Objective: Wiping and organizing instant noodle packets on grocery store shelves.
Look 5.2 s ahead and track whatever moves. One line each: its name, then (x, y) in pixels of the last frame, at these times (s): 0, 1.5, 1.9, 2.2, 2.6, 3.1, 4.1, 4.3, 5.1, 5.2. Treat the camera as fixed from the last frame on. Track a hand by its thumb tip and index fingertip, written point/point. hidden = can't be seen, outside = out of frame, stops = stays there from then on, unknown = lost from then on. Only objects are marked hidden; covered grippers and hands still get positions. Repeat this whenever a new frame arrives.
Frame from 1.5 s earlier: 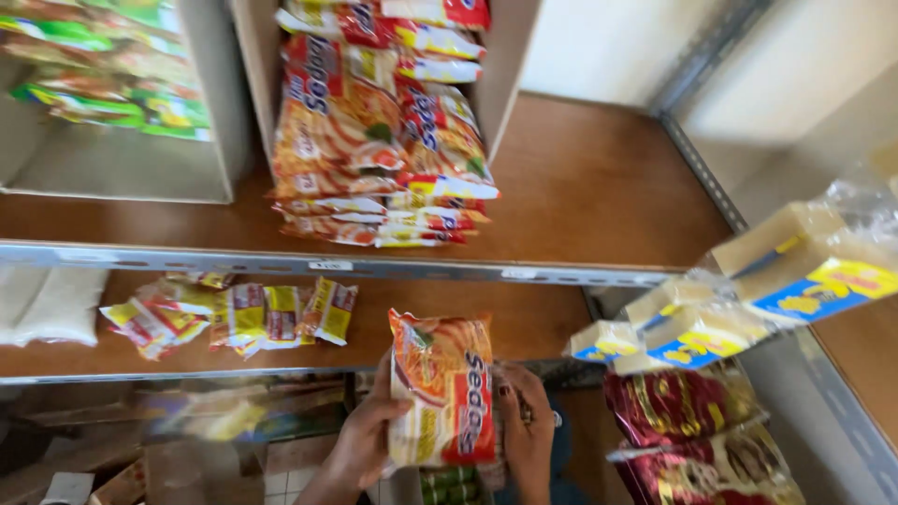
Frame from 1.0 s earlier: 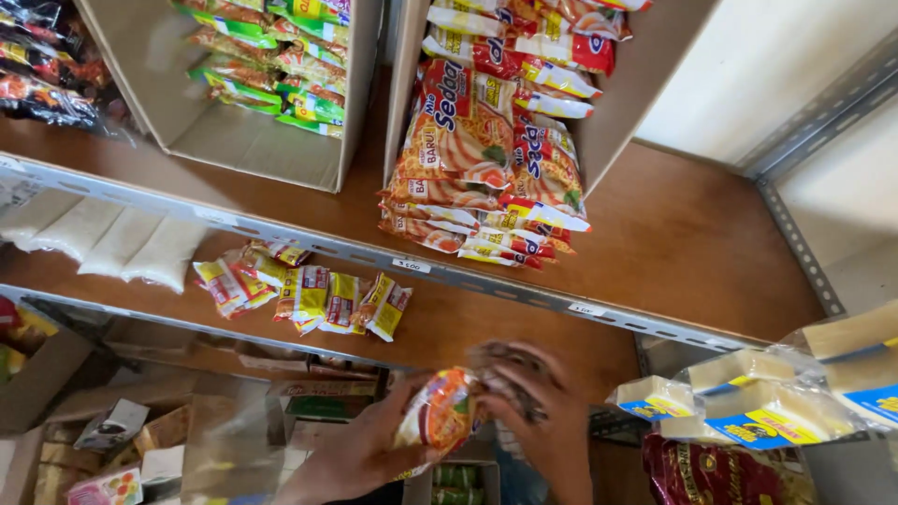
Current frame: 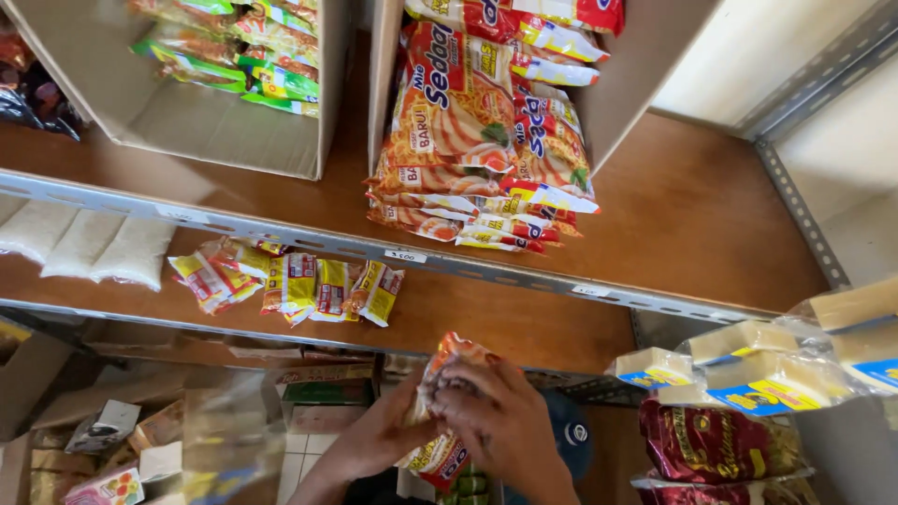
orange Mie Sedaap noodle packet: (441, 407) (287, 313) (316, 322) (350, 311) (336, 345) (324, 371) (310, 363) (351, 371) (558, 209) (555, 192)
checkered wiping cloth: (457, 387) (343, 367) (344, 324) (296, 333) (383, 418) (328, 414) (323, 420) (373, 447) (534, 354) (540, 334)
left hand: (443, 423)/(443, 356) (257, 337)/(254, 309) (300, 344)/(293, 300) (322, 350)/(321, 302) (285, 341)/(306, 308) (295, 341)/(342, 333) (298, 340)/(323, 305) (333, 374)/(339, 308) (517, 322)/(573, 247) (527, 301)/(578, 221)
right hand: (463, 398)/(457, 377) (332, 364)/(335, 341) (343, 320)/(346, 297) (309, 332)/(306, 313) (396, 346)/(394, 337) (323, 397)/(338, 372) (271, 443)/(331, 375) (328, 439)/(378, 386) (597, 288)/(567, 266) (606, 264)/(569, 244)

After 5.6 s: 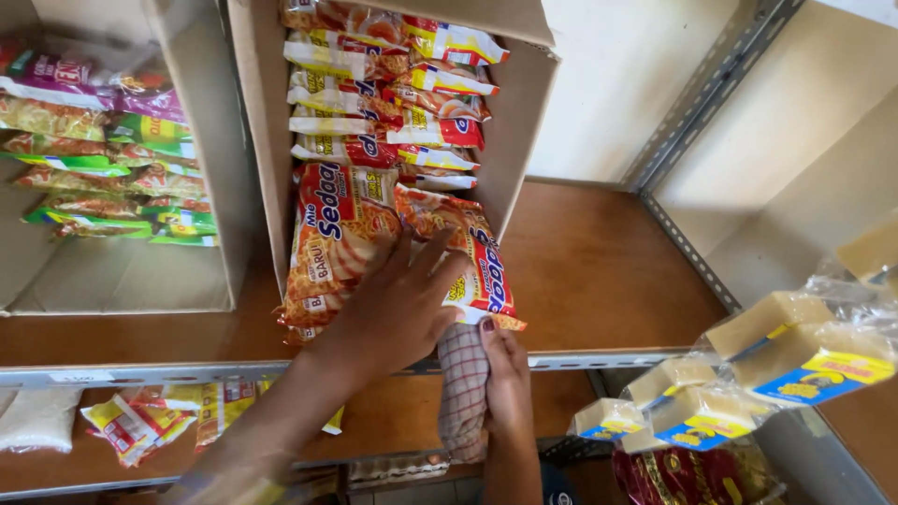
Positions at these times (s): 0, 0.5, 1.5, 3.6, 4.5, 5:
orange Mie Sedaap noodle packet: (463, 252) (462, 221) (435, 174) (428, 221) stops
checkered wiping cloth: (464, 390) (482, 375) (481, 275) outside (400, 473) (388, 499)
orange Mie Sedaap noodle packet: hidden hidden hidden hidden (370, 479) (398, 460)
left hand: (457, 318)/(465, 260) (451, 263)/(460, 206) (395, 266)/(367, 174) (344, 386)/(346, 383) (330, 470)/(346, 480) (355, 444)/(388, 447)
right hand: (497, 325)/(478, 320) (491, 335)/(486, 310) (427, 248)/(407, 190) outside (415, 462)/(425, 448) outside/(375, 493)

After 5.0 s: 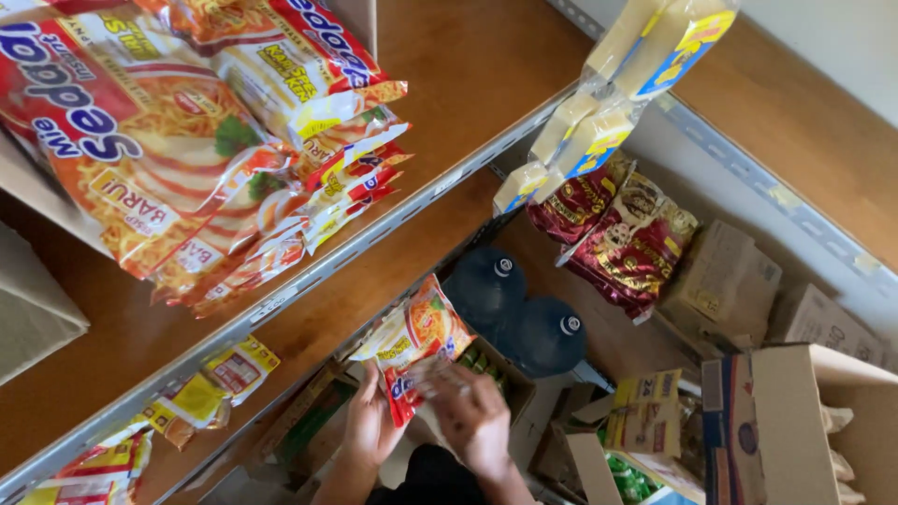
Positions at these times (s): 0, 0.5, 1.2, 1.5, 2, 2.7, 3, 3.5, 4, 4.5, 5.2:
checkered wiping cloth: (438, 382) (523, 321) (586, 357) (618, 337) (633, 326) (620, 336) (638, 305) (593, 287) (586, 340) (630, 346) (598, 316)
orange Mie Sedaap noodle packet: (413, 345) (461, 338) (505, 350) (534, 323) (549, 305) (591, 346) (561, 360) (558, 346) (529, 314) (562, 328) (558, 329)
left hand: (366, 359)/(396, 341) (419, 351)/(445, 337) (451, 345)/(461, 316) (506, 338)/(468, 304) (491, 324)/(490, 324) (555, 351)/(526, 290) (567, 366)/(559, 349) (560, 343)/(556, 331) (506, 326)/(496, 302) (550, 331)/(526, 286) (543, 325)/(539, 304)
right hand: (428, 411)/(426, 386) (523, 335)/(524, 320) (555, 325)/(544, 315) (590, 306)/(584, 298) (613, 289)/(607, 281) (600, 341)/(591, 332) (616, 304)/(611, 294) (597, 295)/(597, 286) (587, 311)/(588, 292) (619, 330)/(610, 288) (597, 291)/(591, 281)

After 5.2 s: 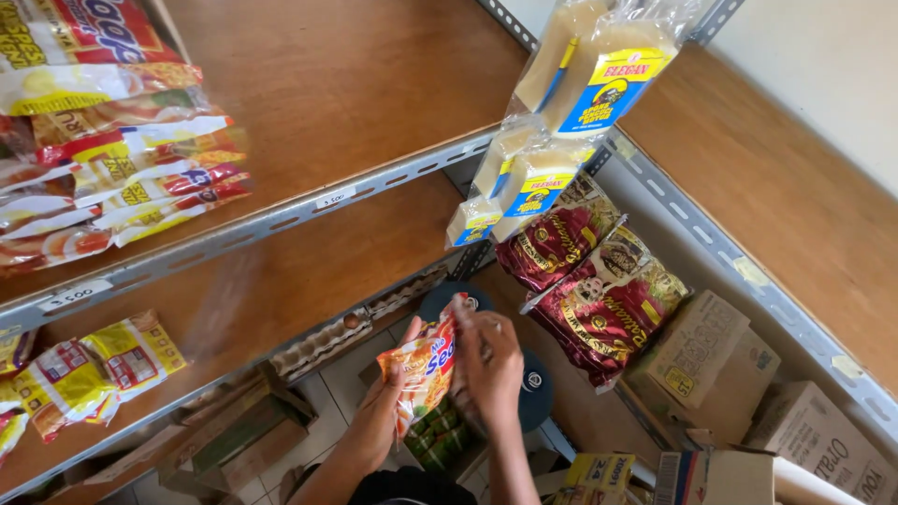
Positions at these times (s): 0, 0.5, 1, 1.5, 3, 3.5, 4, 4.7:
checkered wiping cloth: (467, 358) (466, 342) (456, 368) (463, 336) (446, 367) (485, 398) (490, 433) (330, 365)
orange Mie Sedaap noodle packet: (424, 368) (393, 353) (421, 370) (427, 381) (412, 377) (414, 380) (403, 387) (322, 418)
left hand: (399, 359)/(414, 336) (337, 361)/(382, 341) (395, 375)/(415, 340) (403, 386)/(417, 345) (387, 375)/(403, 337) (355, 367)/(395, 342) (345, 355)/(378, 339) (291, 389)/(333, 374)
right hand: (471, 328)/(466, 316) (472, 348)/(470, 329) (460, 346)/(458, 326) (477, 323)/(467, 311) (445, 358)/(440, 344) (490, 345)/(489, 334) (470, 382)/(464, 379) (329, 354)/(324, 343)

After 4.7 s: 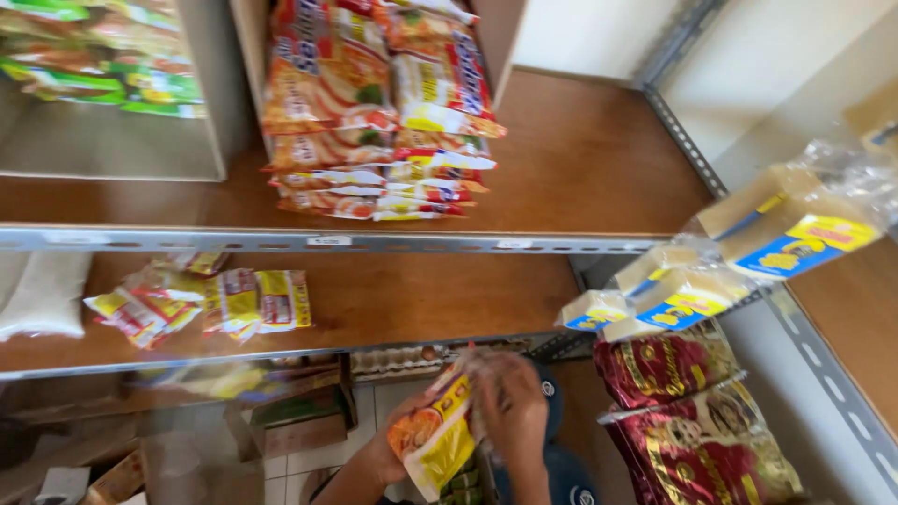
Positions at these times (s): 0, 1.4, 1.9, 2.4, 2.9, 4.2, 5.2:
checkered wiping cloth: (481, 386) (280, 402) (301, 413) (347, 413) (386, 431) (253, 393) (321, 397)
orange Mie Sedaap noodle packet: (438, 428) (298, 353) (286, 356) (276, 338) (318, 380) (299, 344) (248, 358)
left hand: (426, 391)/(458, 396) (256, 350)/(301, 331) (260, 342)/(300, 305) (269, 352)/(287, 304) (274, 358)/(306, 330) (267, 353)/(286, 335) (193, 370)/(240, 339)
right hand: (483, 376)/(483, 366) (291, 422)/(286, 399) (312, 401)/(321, 370) (361, 383)/(382, 342) (379, 410)/(388, 373) (258, 409)/(250, 382) (336, 368)/(343, 350)

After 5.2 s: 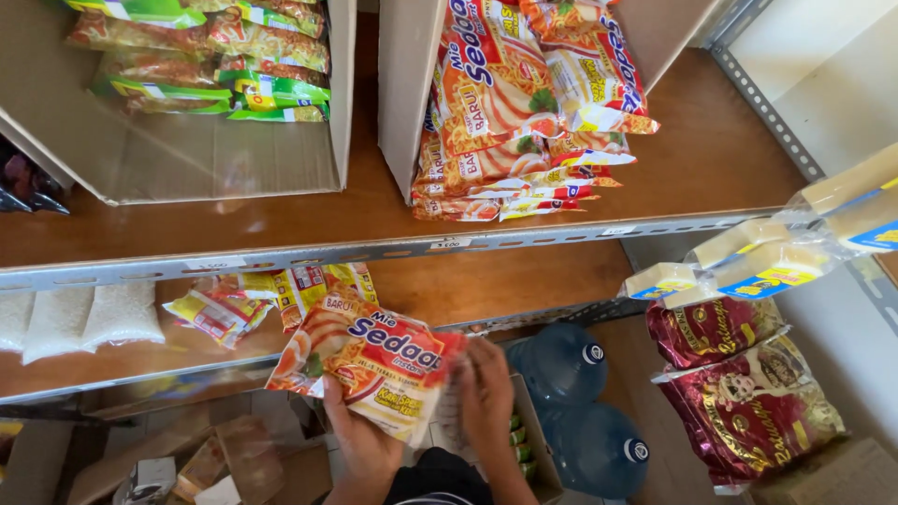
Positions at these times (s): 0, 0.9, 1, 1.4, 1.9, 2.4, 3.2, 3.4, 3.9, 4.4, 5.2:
checkered wiping cloth: (452, 400) (462, 341) (442, 354) (483, 364) (519, 359) (580, 337) (635, 425) (689, 463) (735, 485) (682, 379) (688, 392)
orange Mie Sedaap noodle packet: (368, 365) (423, 404) (415, 397) (421, 384) (470, 398) (510, 356) (620, 340) (639, 371) (647, 429) (612, 379) (640, 360)
left hand: (325, 384)/(351, 345) (400, 368)/(439, 366) (392, 361)/(439, 363) (384, 348)/(430, 342) (458, 363)/(494, 361) (497, 322)/(520, 323) (607, 301)/(593, 278) (610, 316)/(577, 288) (627, 381)/(627, 403) (583, 368)/(598, 378) (586, 351)/(623, 360)
right hand: (461, 369)/(464, 351) (455, 352)/(450, 335) (440, 371)/(437, 355) (477, 369)/(475, 343) (516, 372)/(520, 350) (573, 341)/(575, 320) (614, 381)/(623, 355) (658, 413)/(645, 384) (700, 449)/(688, 420) (681, 390)/(686, 371) (683, 407)/(694, 383)

